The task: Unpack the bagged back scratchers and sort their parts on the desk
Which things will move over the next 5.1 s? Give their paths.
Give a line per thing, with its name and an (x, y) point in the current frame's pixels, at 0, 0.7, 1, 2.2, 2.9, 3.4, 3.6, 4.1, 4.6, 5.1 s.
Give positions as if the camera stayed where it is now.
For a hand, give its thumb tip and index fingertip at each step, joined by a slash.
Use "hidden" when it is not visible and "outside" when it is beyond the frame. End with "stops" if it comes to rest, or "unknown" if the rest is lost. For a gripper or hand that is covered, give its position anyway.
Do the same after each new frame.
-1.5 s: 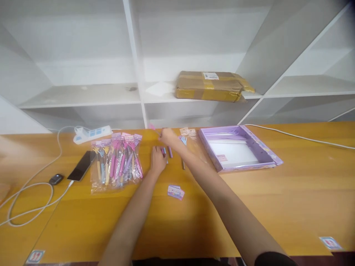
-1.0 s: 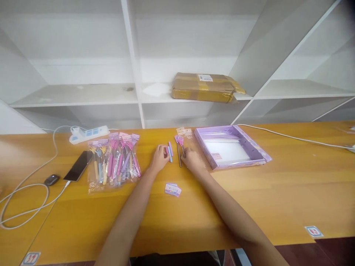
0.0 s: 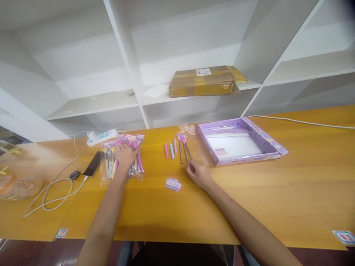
pink back scratcher with metal shaft: hidden (162, 195) (163, 192) (163, 193) (157, 188) (154, 185) (155, 186) (155, 186) (175, 177) (181, 176)
pink handle grip: hidden (149, 213) (149, 209) (148, 209) (144, 207) (144, 205) (144, 206) (144, 206) (168, 193) (171, 191)
clear plastic bag: hidden (157, 202) (159, 197) (159, 199) (154, 193) (154, 189) (155, 190) (155, 189) (179, 169) (189, 159)
pink paper label: hidden (174, 173) (177, 174) (178, 176) (182, 171) (175, 180) (175, 181) stops
left hand: (137, 147)/(128, 146) (173, 187)/(175, 175) (172, 190)/(176, 176) (172, 191)/(177, 179) (162, 185)/(165, 187) (160, 180)/(161, 183) (160, 182)/(163, 184) (160, 181)/(162, 183) (166, 201)/(175, 203) (171, 203)/(173, 205)
right hand: (188, 167)/(187, 168) (177, 172)/(180, 166) (183, 167)/(183, 168) (183, 169)/(183, 171) (183, 167)/(184, 173) (177, 181)/(174, 172) (177, 183)/(173, 176) (175, 186)/(178, 185) (175, 161)/(175, 170) (185, 162)/(187, 169)

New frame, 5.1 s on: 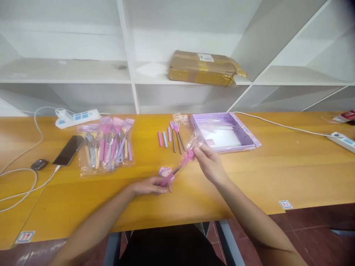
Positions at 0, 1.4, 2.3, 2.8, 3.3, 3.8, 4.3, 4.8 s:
pink back scratcher with metal shaft: (181, 165) (180, 170) (190, 187) (205, 212) (285, 195) (178, 135) (179, 138) (183, 139)
pink handle grip: (167, 180) (164, 178) (169, 184) (174, 211) (130, 165) (157, 138) (161, 138) (161, 138)
clear plastic bag: (190, 148) (189, 136) (189, 136) (189, 136) (189, 136) hidden hidden hidden
left hand: (168, 193)/(168, 194) (168, 182)/(168, 184) (164, 186)/(167, 185) (168, 214)/(167, 220) (132, 168)/(136, 164) (158, 149)/(156, 140) (129, 149)/(129, 141) (129, 152)/(129, 138)
right hand: (191, 151)/(189, 158) (174, 184)/(176, 183) (178, 181)/(187, 192) (188, 209)/(204, 220) (270, 189)/(273, 199) (179, 135)/(181, 137) (182, 144)/(184, 145) (184, 156)/(183, 154)

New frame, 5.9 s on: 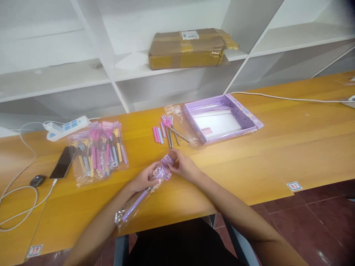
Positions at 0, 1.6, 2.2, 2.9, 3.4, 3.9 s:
purple back scratcher with metal shaft: (151, 185) (152, 184) (142, 174) (164, 170) (168, 168) (163, 163)
purple handle grip: (134, 207) (133, 204) (125, 199) (152, 189) (156, 180) (152, 175)
clear plastic bag: (144, 194) (145, 191) (137, 183) (181, 133) (201, 88) (185, 126)
purple paper label: (168, 160) (168, 162) (166, 168) (162, 171) stops
left hand: (161, 181)/(164, 163) (159, 183)/(165, 164) (148, 170)/(152, 161) (161, 187)/(164, 185) (161, 182)/(161, 188) (154, 173)/(158, 181)
right hand: (168, 164)/(168, 151) (173, 159)/(173, 160) (166, 162)/(166, 161) (186, 124)/(185, 137) (196, 104)/(197, 107) (182, 121)/(183, 117)

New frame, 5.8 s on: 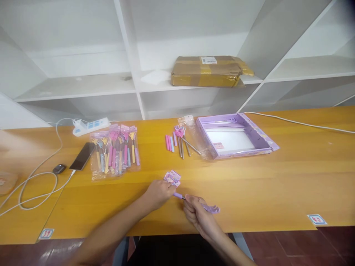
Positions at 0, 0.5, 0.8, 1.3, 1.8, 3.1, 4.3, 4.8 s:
purple back scratcher with metal shaft: (199, 205) (197, 200) (192, 202) (197, 221) (257, 202) (182, 142) stops
purple handle grip: (177, 195) (178, 193) (171, 193) (171, 202) (138, 153) (166, 142) stops
yellow back scratcher with metal shaft: hidden hidden hidden hidden (132, 140) (132, 140) (167, 188) (167, 188)
left hand: (172, 189)/(175, 188) (174, 186)/(173, 193) (167, 185)/(166, 191) (170, 191)/(165, 199) (140, 156)/(140, 156) (136, 146)/(130, 142) (176, 185)/(177, 173) (175, 185)/(177, 171)
right hand: (187, 194)/(196, 209) (180, 188)/(188, 204) (177, 190)/(184, 205) (181, 206)/(189, 224) (232, 191)/(240, 206) (192, 162)/(193, 166) (182, 174)/(181, 170) (185, 172)/(186, 162)

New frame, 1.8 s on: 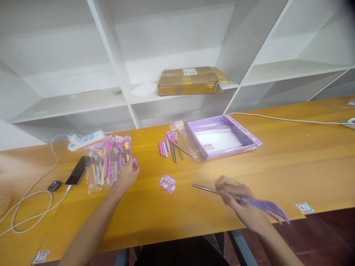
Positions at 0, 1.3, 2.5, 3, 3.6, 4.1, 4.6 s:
purple back scratcher with metal shaft: (241, 198) (175, 148) stops
purple handle grip: (134, 163) (160, 149) stops
yellow back scratcher with metal shaft: (127, 149) (127, 149) (163, 194) (163, 195) (163, 194) (152, 187) (164, 188)
yellow handle grip: hidden hidden (144, 214) (145, 214) (146, 211) (139, 207) (152, 202)
clear plastic bag: hidden hidden (156, 201) (155, 202) (156, 201) (149, 193) (160, 193)
purple paper label: hidden hidden (175, 177) (174, 177) (177, 179) (173, 178) (171, 183)
left hand: (136, 165)/(136, 165) (132, 156)/(125, 152) (171, 190)/(172, 178) (169, 190)/(172, 176) (169, 192)/(171, 177) (158, 181)/(163, 175) (163, 191)/(169, 185)
right hand: (219, 190)/(228, 204) (185, 166)/(187, 170) (177, 179)/(176, 175) (179, 176)/(179, 167) (179, 174)/(180, 176) (177, 172)/(179, 175) (177, 167)/(173, 175)

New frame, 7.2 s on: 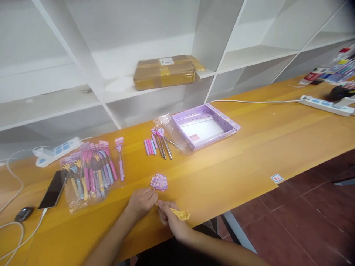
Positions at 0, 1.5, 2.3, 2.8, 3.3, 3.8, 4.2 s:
yellow back scratcher with metal shaft: (174, 211) (162, 139) (170, 143) stops
yellow handle grip: (155, 202) (145, 147) stops
bagged purple back scratcher: (120, 160) (120, 160) (158, 174) (151, 195) (144, 200) stops
left hand: (155, 192)/(152, 202) (121, 176)/(122, 169) (145, 187)/(154, 173) (157, 195)/(159, 182) (155, 201)/(158, 179) stops
right hand: (158, 200)/(166, 217) (168, 141)/(165, 140) (167, 164)/(166, 157) (166, 169)/(164, 163) (163, 176)/(161, 163) (169, 167)/(171, 168) (167, 171)/(165, 171)

